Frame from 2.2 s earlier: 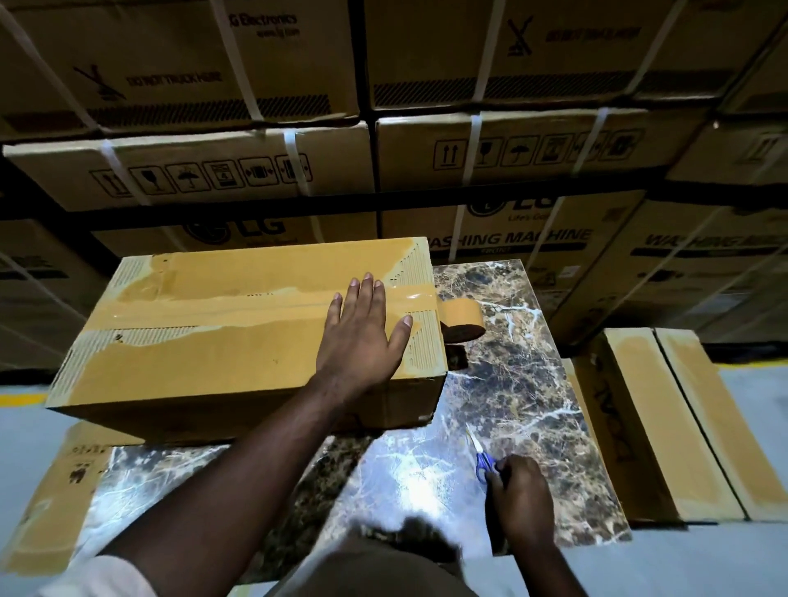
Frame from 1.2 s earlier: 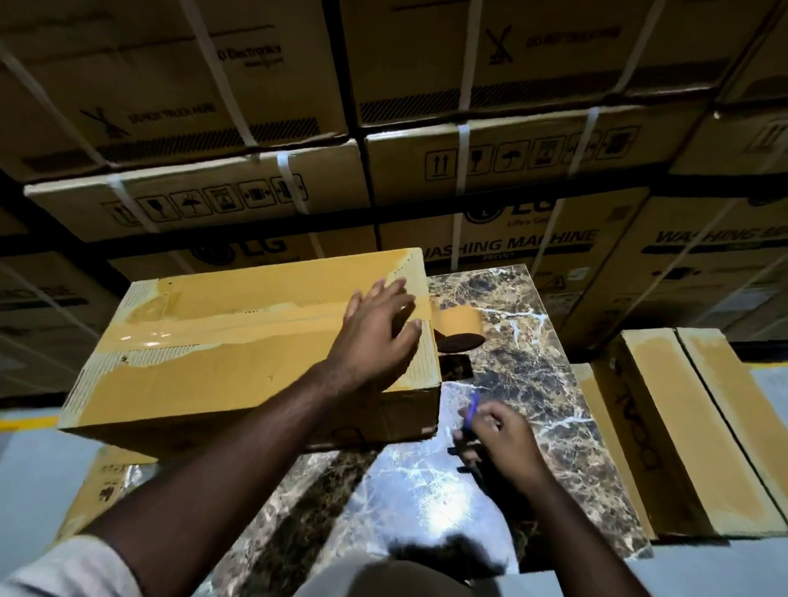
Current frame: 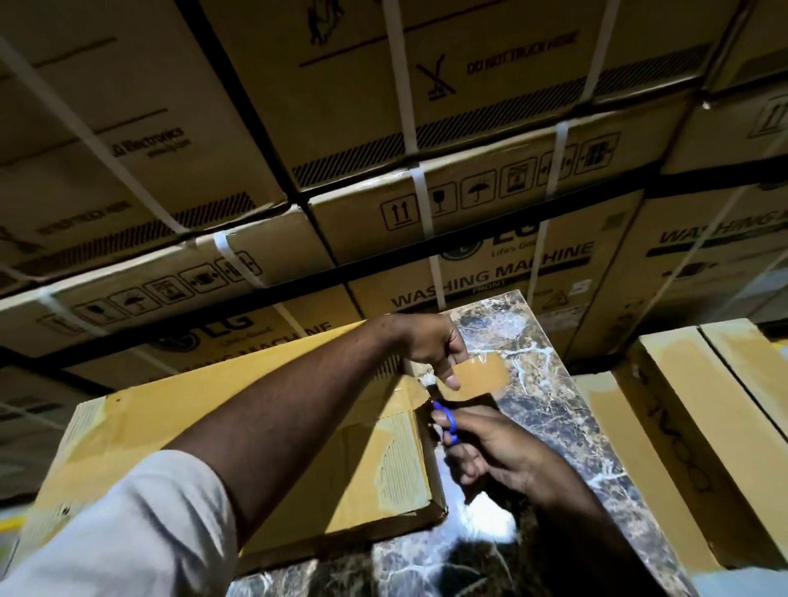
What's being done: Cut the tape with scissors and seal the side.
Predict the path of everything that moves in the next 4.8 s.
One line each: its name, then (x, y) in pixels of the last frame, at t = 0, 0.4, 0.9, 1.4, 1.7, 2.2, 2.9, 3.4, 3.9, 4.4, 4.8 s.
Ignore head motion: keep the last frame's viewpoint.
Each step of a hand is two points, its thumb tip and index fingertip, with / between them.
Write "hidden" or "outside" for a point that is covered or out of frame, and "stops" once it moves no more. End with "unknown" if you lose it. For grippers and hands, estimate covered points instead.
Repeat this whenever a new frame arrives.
roll of brown packing tape: (480, 375) (465, 289) (330, 370) (361, 376) (378, 396) (351, 441) (378, 443) (387, 425) (396, 424) (416, 520) outside
small blue-handled scissors: (442, 416) (502, 479) (503, 484) (505, 489) stops
left hand: (449, 386)/(460, 376) (449, 325)/(451, 306) (349, 411)/(345, 385) (369, 412)/(367, 388) (374, 430)/(368, 409) (338, 422)/(335, 411) (377, 300)/(384, 293) (388, 306)/(387, 308) (389, 304)/(387, 314) (380, 307)/(392, 317) (384, 311)/(397, 327)
right hand: (429, 420)/(442, 442) (504, 503)/(509, 490) (438, 414)/(441, 374) (425, 392)/(404, 360) (423, 361)/(430, 315) (351, 456)/(392, 439) (386, 413)/(381, 409) (398, 404)/(386, 412) (407, 407)/(403, 402) (429, 464)/(429, 501) (427, 551)/(426, 592)

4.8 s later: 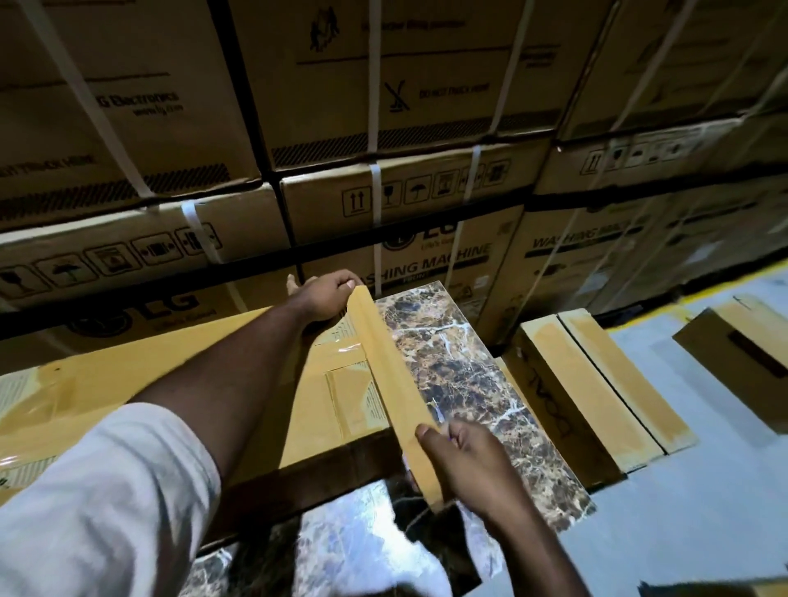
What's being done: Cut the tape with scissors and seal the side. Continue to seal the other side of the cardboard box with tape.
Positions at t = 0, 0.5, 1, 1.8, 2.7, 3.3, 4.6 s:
roll of brown packing tape: (425, 470) (407, 480) (409, 451) (406, 467) (411, 470) (414, 471) (419, 496)
left hand: (350, 278)/(360, 293) (408, 427)/(416, 420) (385, 299)/(362, 281) (413, 375)/(381, 326) (410, 416)/(395, 341) (418, 471)/(395, 452) (405, 450)/(411, 458)
right hand: (420, 428)/(422, 457) (403, 431)/(400, 458) (419, 421)/(402, 434) (416, 432)/(407, 447) (423, 428)/(429, 449) (445, 436)/(462, 434) (459, 442)/(471, 431)

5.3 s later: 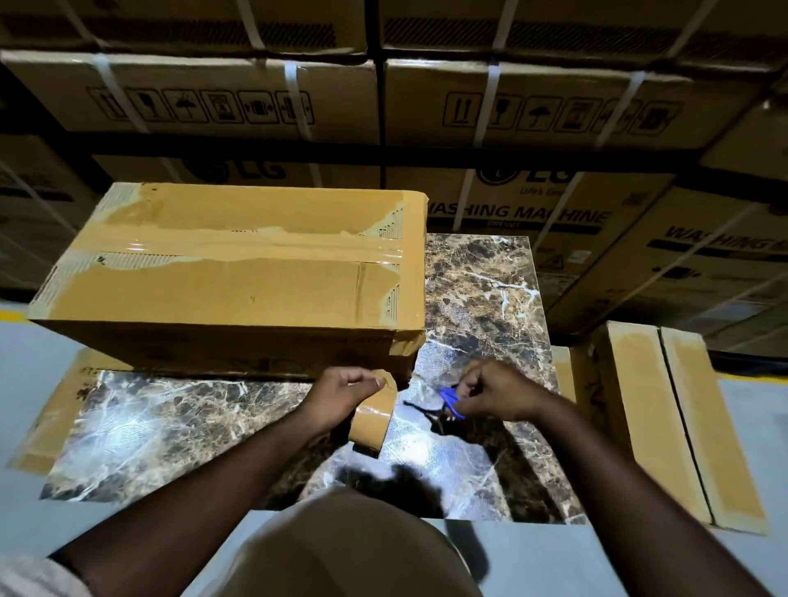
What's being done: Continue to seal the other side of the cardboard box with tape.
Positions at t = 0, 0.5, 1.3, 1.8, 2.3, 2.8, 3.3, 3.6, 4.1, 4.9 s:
roll of brown packing tape: (372, 418) (373, 419) (358, 406) (359, 403) (357, 391) (242, 304) (24, 259) (18, 246) (45, 238) outside
small blue-handled scissors: (446, 396) (469, 392) (478, 398) stops
left hand: (380, 382)/(382, 393) (382, 382)/(385, 391) (362, 365)/(365, 378) (363, 363)/(366, 376) (357, 349)/(362, 358) (220, 255)/(238, 266) (50, 165)/(58, 174) (108, 150)/(111, 159) (156, 206)/(148, 215) (116, 177)/(138, 201)
right hand: (458, 412)/(468, 412) (477, 409)/(472, 410) (395, 340)/(398, 290) (415, 328)/(399, 290) (404, 317)/(397, 291) (230, 316)/(265, 335) (10, 240)/(17, 255) (8, 222)/(25, 242) (12, 208)/(55, 246) outside

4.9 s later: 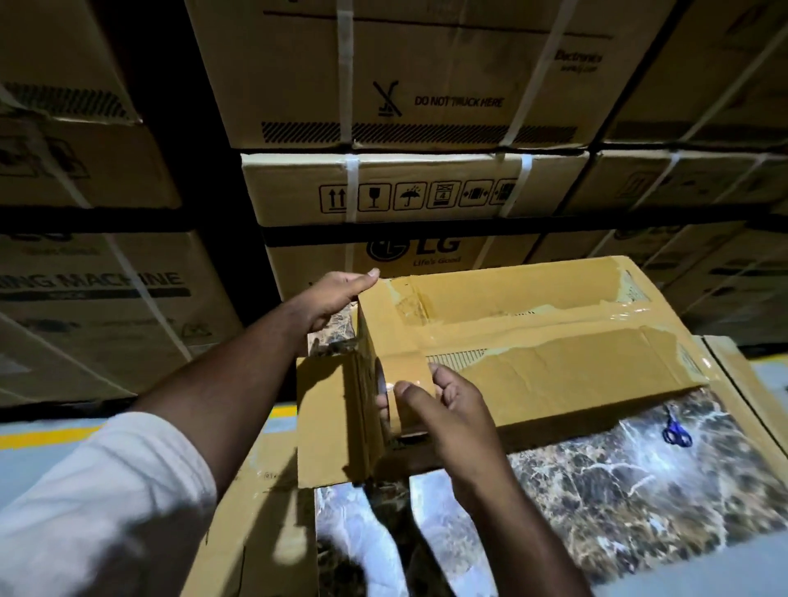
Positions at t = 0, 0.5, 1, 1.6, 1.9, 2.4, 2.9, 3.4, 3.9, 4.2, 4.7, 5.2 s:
roll of brown packing tape: (406, 396) (409, 503) (411, 508) (409, 497) (407, 495) (398, 500) (401, 496) (404, 510) (410, 507) stops
left hand: (383, 274)/(384, 295) (381, 277)/(381, 301) (433, 416)/(415, 350) (389, 291)/(366, 264) (389, 349)/(360, 324) (436, 445)/(436, 376) (421, 464)/(437, 381) (392, 454)/(431, 377) (456, 433)/(462, 390) (586, 427)/(582, 371) (686, 402)/(689, 352) (690, 401)/(689, 354)
right hand: (399, 382)/(397, 383) (399, 478)/(398, 486) (394, 471)/(402, 490) (414, 487)/(399, 476) (415, 470)/(399, 474) (414, 461)/(407, 489) (408, 477)/(402, 481) (416, 464)/(431, 430) (476, 452)/(476, 410) (624, 429)/(621, 396) (682, 445)/(692, 449) (696, 458)/(702, 458)

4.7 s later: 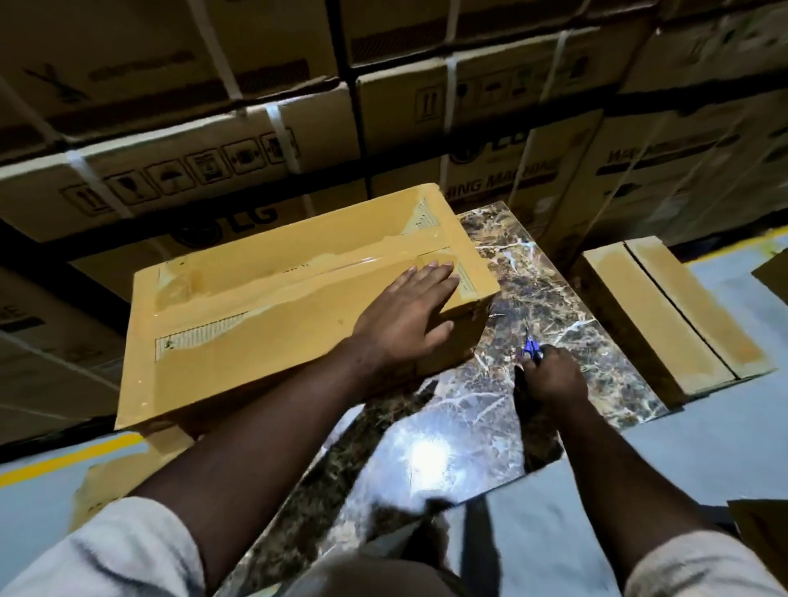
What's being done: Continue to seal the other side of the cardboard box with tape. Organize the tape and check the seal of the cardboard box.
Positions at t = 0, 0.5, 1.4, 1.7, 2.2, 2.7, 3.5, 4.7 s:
roll of brown packing tape: (178, 481) (178, 481) (178, 481) (178, 481) (169, 485) (178, 503) (191, 524) (522, 367)
small blue-handled scissors: (531, 347) (533, 354) (403, 452) (253, 496) (225, 459) (208, 458) (258, 481) hidden
left hand: (450, 323)/(454, 271) (450, 322)/(454, 273) (305, 441)/(320, 405) (227, 480)/(232, 496) (130, 452)/(138, 453) (158, 464)/(166, 460) (200, 482)/(205, 483) (508, 342)/(506, 345)
right hand: (524, 362)/(541, 363) (540, 372)/(547, 371) (407, 475)/(412, 470) (275, 510)/(270, 500) (224, 482)/(236, 475) (198, 472)/(228, 474) (264, 497)/(274, 487) (533, 347)/(535, 371)

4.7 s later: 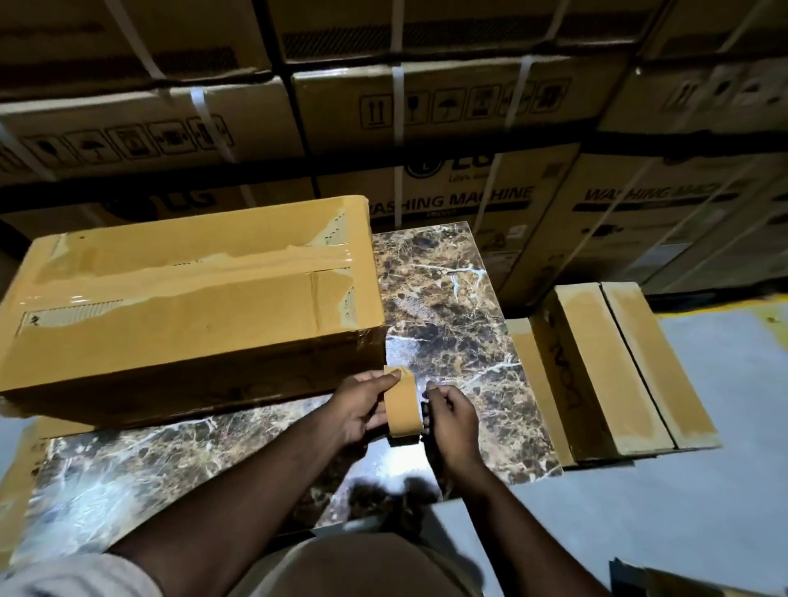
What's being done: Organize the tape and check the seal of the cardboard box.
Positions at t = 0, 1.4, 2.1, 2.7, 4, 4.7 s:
roll of brown packing tape: (404, 405) (461, 373) (468, 380) (455, 394) stops
left hand: (401, 375)/(400, 378) (460, 340)/(445, 328) (451, 351)/(463, 349) (108, 375)/(114, 371) outside (89, 268)/(74, 241)
right hand: (426, 385)/(424, 409) (469, 367)/(480, 392) (496, 354)/(492, 343) (150, 353)/(131, 354) (8, 338)/(1, 318) (201, 269)/(256, 239)

